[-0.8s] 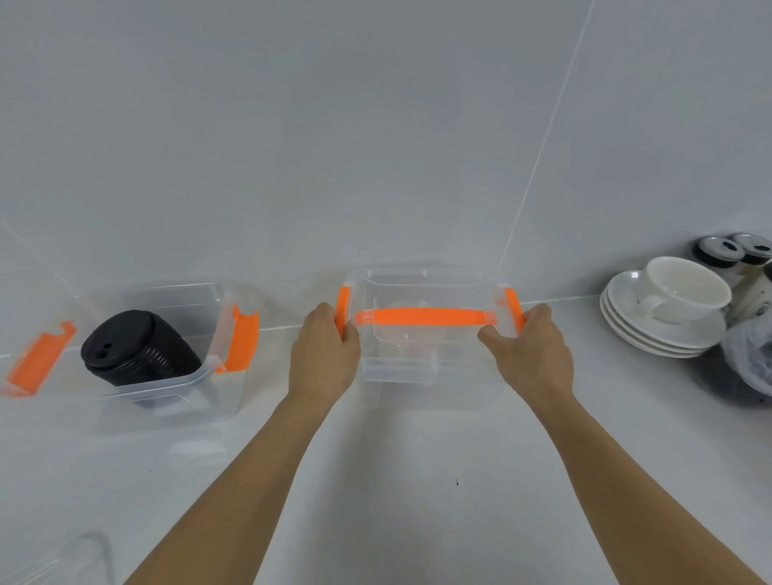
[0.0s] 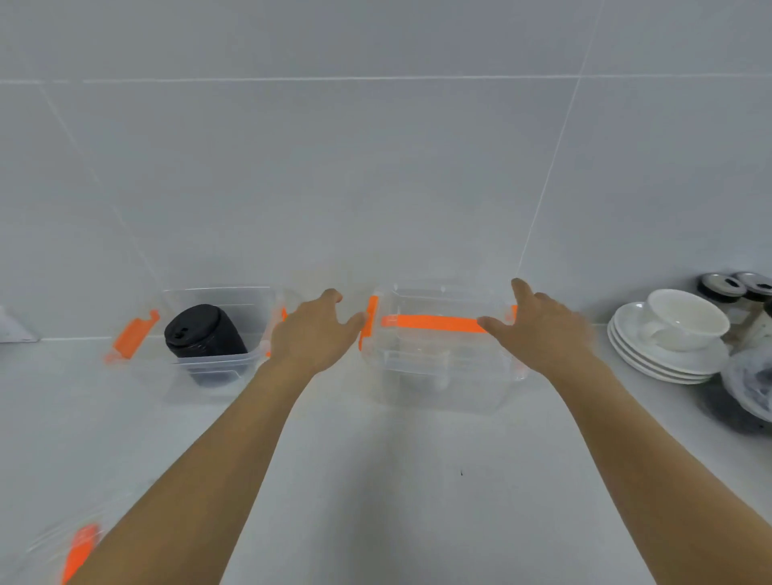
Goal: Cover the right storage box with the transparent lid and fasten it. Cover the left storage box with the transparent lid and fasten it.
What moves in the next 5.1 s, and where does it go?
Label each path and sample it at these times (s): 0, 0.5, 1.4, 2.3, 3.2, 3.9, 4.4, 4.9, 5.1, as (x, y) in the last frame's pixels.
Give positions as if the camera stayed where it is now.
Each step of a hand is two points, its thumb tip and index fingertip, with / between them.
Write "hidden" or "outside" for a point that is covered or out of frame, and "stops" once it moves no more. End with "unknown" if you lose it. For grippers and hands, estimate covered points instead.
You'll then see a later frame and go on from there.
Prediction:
transparent lid with orange handle: (80, 549) (80, 549) (80, 549) outside (70, 451) (185, 310) (204, 312) (208, 316) (210, 320)
left hand: (361, 308)/(337, 293) (247, 342)/(202, 286) (4, 516)/outside (53, 562)/(11, 531) outside (80, 315)/(57, 327) (116, 310)/(118, 312) (129, 311)/(124, 322) (130, 307)/(122, 325)
right hand: (483, 311)/(517, 288) (331, 337)/(367, 233) (60, 567)/(99, 449) outside/(134, 519) (94, 442)/(149, 370) (240, 307)/(266, 278) (264, 289)/(274, 292) (268, 298)/(266, 311) (266, 299)/(276, 306)

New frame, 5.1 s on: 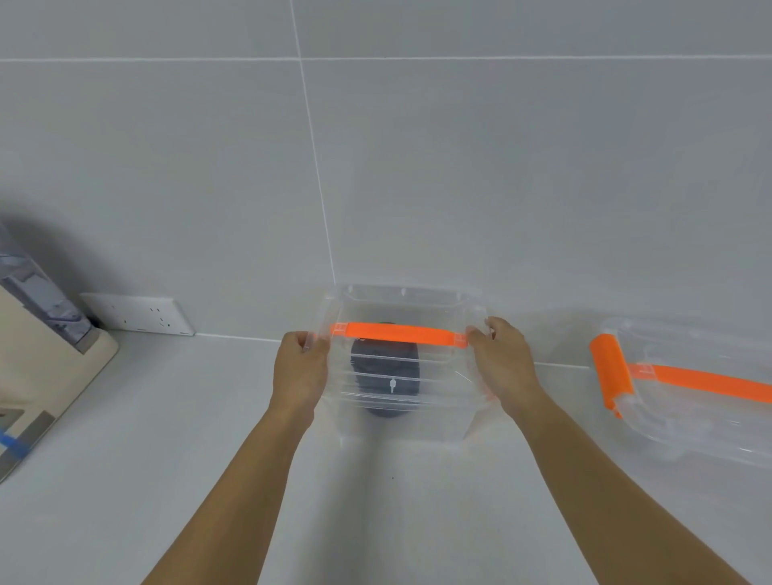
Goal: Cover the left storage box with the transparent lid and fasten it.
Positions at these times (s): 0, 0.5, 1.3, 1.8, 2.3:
left hand: (328, 322)/(320, 342) (336, 317)/(320, 353) (330, 336)/(285, 336) (325, 346)/(315, 350) (318, 342)/(317, 353)
right hand: (472, 325)/(473, 332) (474, 331)/(474, 345) (474, 332)/(490, 333) (472, 348)/(482, 355) (480, 344)/(486, 360)

